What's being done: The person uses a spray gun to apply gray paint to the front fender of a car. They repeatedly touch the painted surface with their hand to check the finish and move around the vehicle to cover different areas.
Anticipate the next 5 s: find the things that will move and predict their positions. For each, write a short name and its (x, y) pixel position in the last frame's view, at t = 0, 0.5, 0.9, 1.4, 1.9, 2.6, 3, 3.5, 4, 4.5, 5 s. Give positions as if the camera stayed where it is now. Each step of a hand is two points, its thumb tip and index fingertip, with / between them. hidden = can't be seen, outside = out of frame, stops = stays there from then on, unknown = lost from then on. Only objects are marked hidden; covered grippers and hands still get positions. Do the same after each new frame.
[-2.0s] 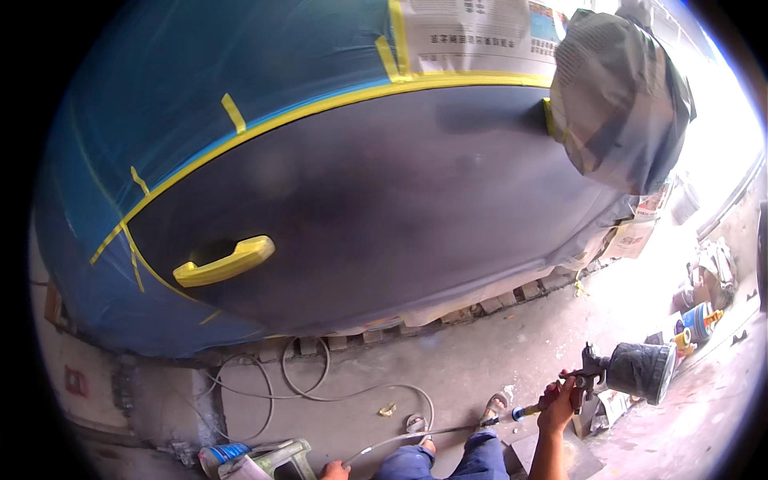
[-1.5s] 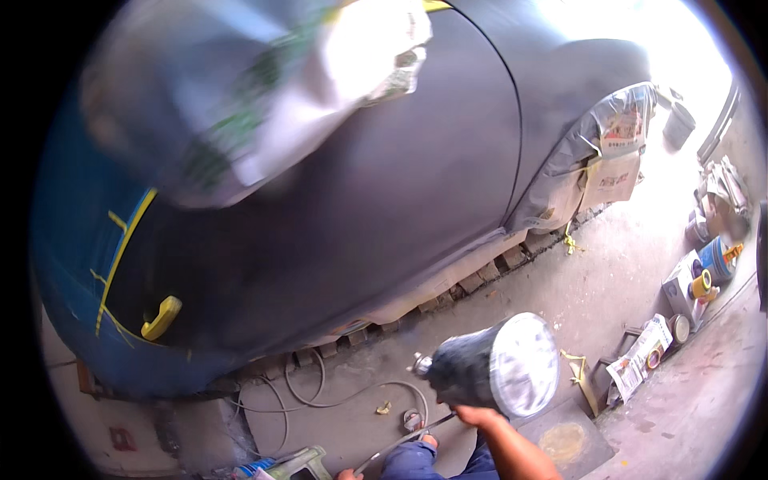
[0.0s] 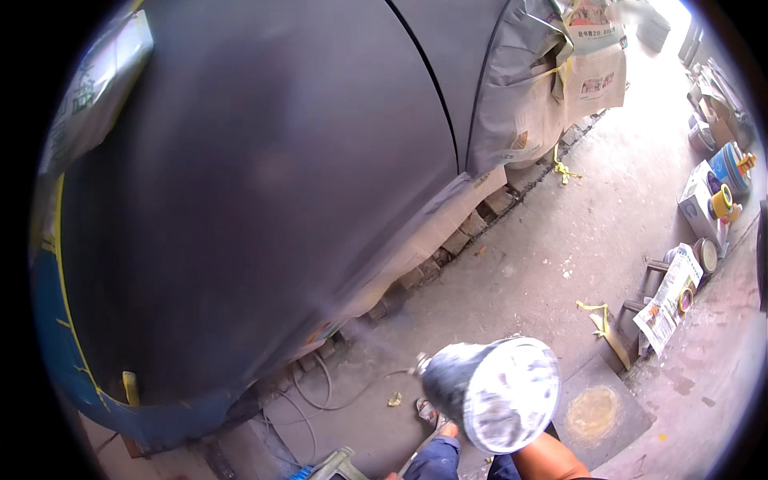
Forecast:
paint spray gun with gray cup: (480, 390) (605, 271) (495, 323) (605, 257) (605, 237) (622, 280) (647, 295) (712, 254) (568, 345) (756, 222) (623, 279)
long gray air hose: (414, 456) (426, 425) (419, 443) (430, 419) (428, 422) (426, 428) (411, 432) (420, 424) (416, 438) (422, 427) (404, 436)
left hand: (404, 472)/(400, 474) (413, 454)/(406, 454) (402, 467)/(396, 467) (418, 452)/(409, 452) (417, 453)/(407, 454) (413, 460)/(404, 459) (398, 461)/(391, 458) (407, 457)/(399, 456) (403, 468)/(395, 466) (414, 460)/(407, 460) (397, 469)/(391, 469)
right hand: (468, 381)/(467, 376) (542, 296)/(543, 293) (474, 359)/(473, 345) (554, 278)/(553, 267) (567, 268)/(564, 269) (565, 317)/(564, 315) (560, 333)/(560, 329) (625, 308)/(617, 300) (509, 409)/(509, 405) (681, 278)/(662, 260) (517, 415)/(509, 402)

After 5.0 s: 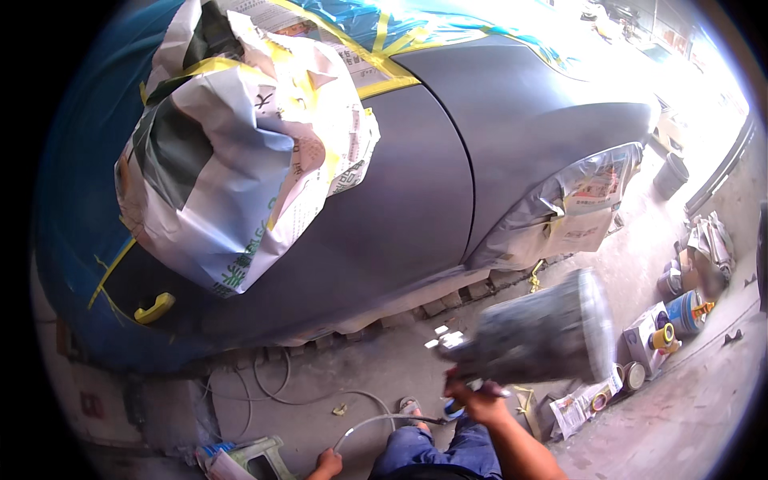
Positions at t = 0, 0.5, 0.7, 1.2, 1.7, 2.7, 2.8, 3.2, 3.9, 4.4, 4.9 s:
paint spray gun with gray cup: (518, 342) (610, 319) (579, 280) (668, 285) (585, 267) (683, 242) (661, 247) (595, 280) (537, 363) (665, 290) (477, 352)
long gray air hose: (353, 430) (377, 417) (381, 414) (401, 409) (422, 381) (410, 391) (407, 391) (408, 400) (425, 408) (463, 393) (478, 420)
left hand: (340, 453)/(333, 453) (361, 441)/(354, 442) (367, 438)/(360, 439) (383, 436)/(374, 437) (386, 406)/(377, 406) (394, 414)/(385, 415) (391, 415)/(383, 417) (393, 423)/(384, 425) (415, 434)/(406, 438) (452, 423)/(444, 427) (464, 441)/(456, 441)
right hand: (456, 390)/(454, 383) (550, 356)/(547, 339) (527, 342)/(518, 327) (620, 313)/(610, 310) (532, 338)/(525, 334) (644, 276)/(635, 270) (605, 292)/(600, 274) (552, 331)/(545, 325) (527, 359)/(527, 361) (606, 301)/(607, 291) (509, 359)/(508, 340)

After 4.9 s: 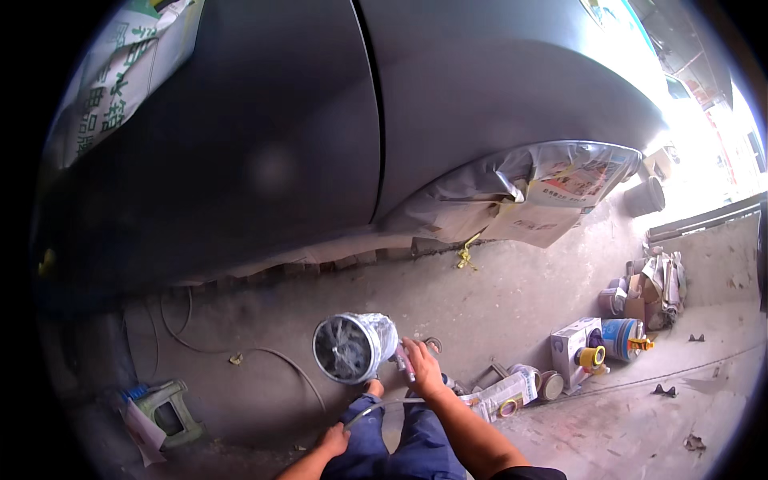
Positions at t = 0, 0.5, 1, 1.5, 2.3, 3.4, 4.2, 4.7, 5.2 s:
paint spray gun with gray cup: (366, 346) (395, 357) (367, 301) (510, 396) (621, 296) (545, 323) (713, 219) (745, 182) hidden
long gray air hose: (367, 410) (326, 391) (369, 411) (350, 394) (376, 367) (358, 368) (390, 365) (413, 363) (411, 352)
left hand: (349, 431)/(341, 429) (366, 418)/(358, 416) (357, 431)/(350, 429) (334, 422)/(325, 420) (368, 411)/(352, 413) (348, 404)/(339, 407) (375, 388)/(361, 384) (391, 377)/(382, 373) (389, 369)/(379, 366)
right hand: (406, 363)/(408, 340) (430, 343)/(437, 317) (410, 335)/(408, 312) (478, 398)/(486, 381) (576, 323)/(577, 315) (504, 372)/(497, 368) (677, 316)/(652, 300) (733, 262)/(714, 254) (742, 243)/(717, 218)

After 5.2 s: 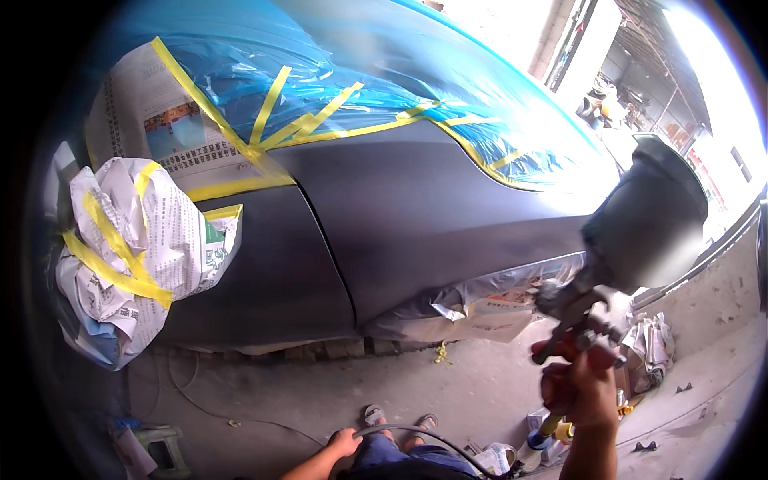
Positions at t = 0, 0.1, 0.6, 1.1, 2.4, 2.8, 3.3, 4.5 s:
paint spray gun with gray cup: (618, 258) (579, 254) (659, 293) (622, 314) (627, 346) (550, 386) (633, 336) (674, 290)
long gray air hose: (382, 427) (377, 428) (389, 431) (405, 426) (409, 430) (393, 431) (411, 419) (473, 399)
left hand: (363, 438)/(356, 435) (359, 440)/(352, 436) (371, 440)/(364, 437) (393, 444)/(381, 443) (398, 453)/(385, 453) (380, 455)/(368, 456) (404, 451)/(391, 454) (466, 418)/(452, 420)
right hand: (580, 354)/(562, 338) (545, 375)/(522, 351) (636, 343)/(621, 342) (597, 364)/(584, 354) (588, 365)/(583, 365) (520, 403)/(519, 402) (600, 350)/(597, 350) (650, 313)/(646, 311)

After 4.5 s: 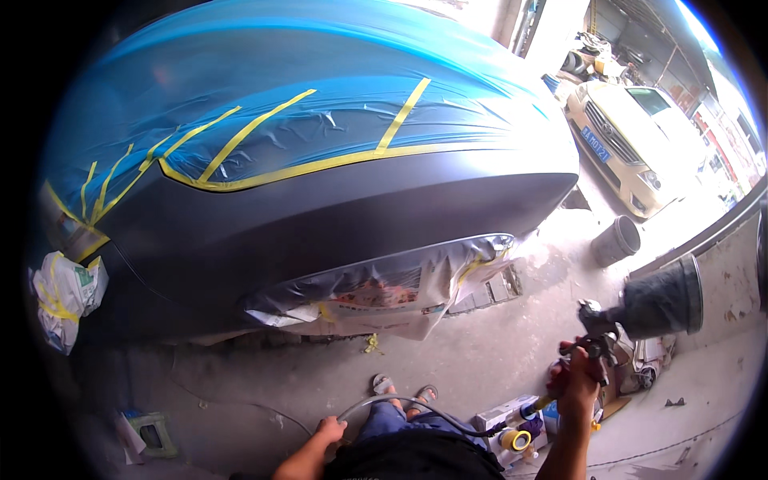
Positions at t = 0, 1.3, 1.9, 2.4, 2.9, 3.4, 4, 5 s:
paint spray gun with gray cup: (636, 312) (581, 286) (602, 300) (602, 298) (568, 303) (601, 306) (646, 264) (641, 237)
long gray air hose: (362, 403) (424, 405) (422, 407) (425, 407) (431, 403) (437, 400) (442, 393) (447, 377)
left hand: (347, 423)/(338, 420) (419, 430)/(402, 429) (418, 438)/(405, 440) (420, 440)/(409, 444) (423, 437)/(410, 442) (430, 434)/(415, 436) (436, 426)/(421, 428) (434, 390)/(421, 388)
right hand: (577, 350)/(575, 341) (569, 340)/(560, 339) (572, 324)/(566, 324) (575, 320)/(569, 320) (554, 336)/(551, 333) (574, 326)/(572, 324) (618, 289)/(612, 288) (619, 298)/(609, 292)

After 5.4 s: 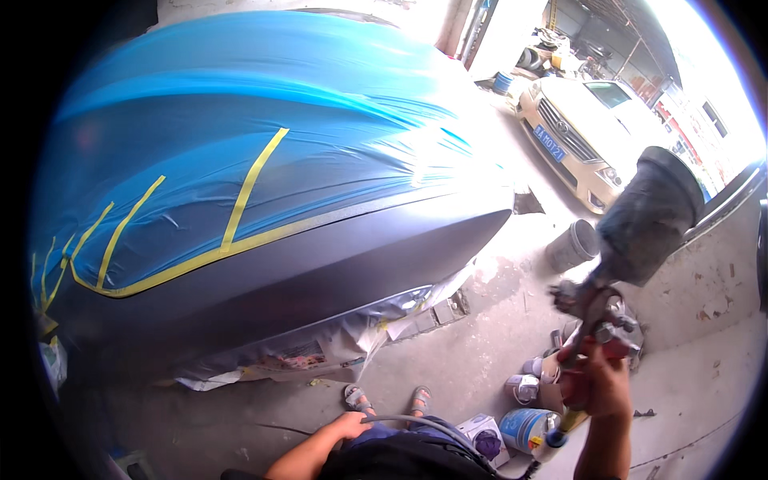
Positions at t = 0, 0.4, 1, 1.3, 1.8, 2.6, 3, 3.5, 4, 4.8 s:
paint spray gun with gray cup: (626, 252) (635, 236) (633, 225) (639, 246) (588, 247) (535, 376) (570, 313) (540, 304) (580, 279) (628, 252)
long gray air hose: (390, 418) (397, 422) (404, 416) (429, 408) (428, 421) (381, 435) (399, 434) (429, 436) (434, 432) (462, 404)
left hand: (374, 426)/(369, 425) (375, 428)/(367, 425) (387, 423)/(379, 422) (413, 420)/(402, 419) (414, 438)/(400, 437) (371, 461)/(357, 459) (390, 464)/(374, 464) (425, 463)/(411, 468) (433, 463)/(419, 469) (436, 455)/(422, 460)
right hand: (595, 348)/(577, 343) (602, 346)/(578, 345) (620, 297)/(605, 300) (627, 292)/(616, 291) (602, 314)/(573, 315) (507, 397)/(505, 393) (541, 347)/(538, 344) (537, 347)/(533, 341) (562, 314)/(557, 316) (609, 289)/(598, 284)

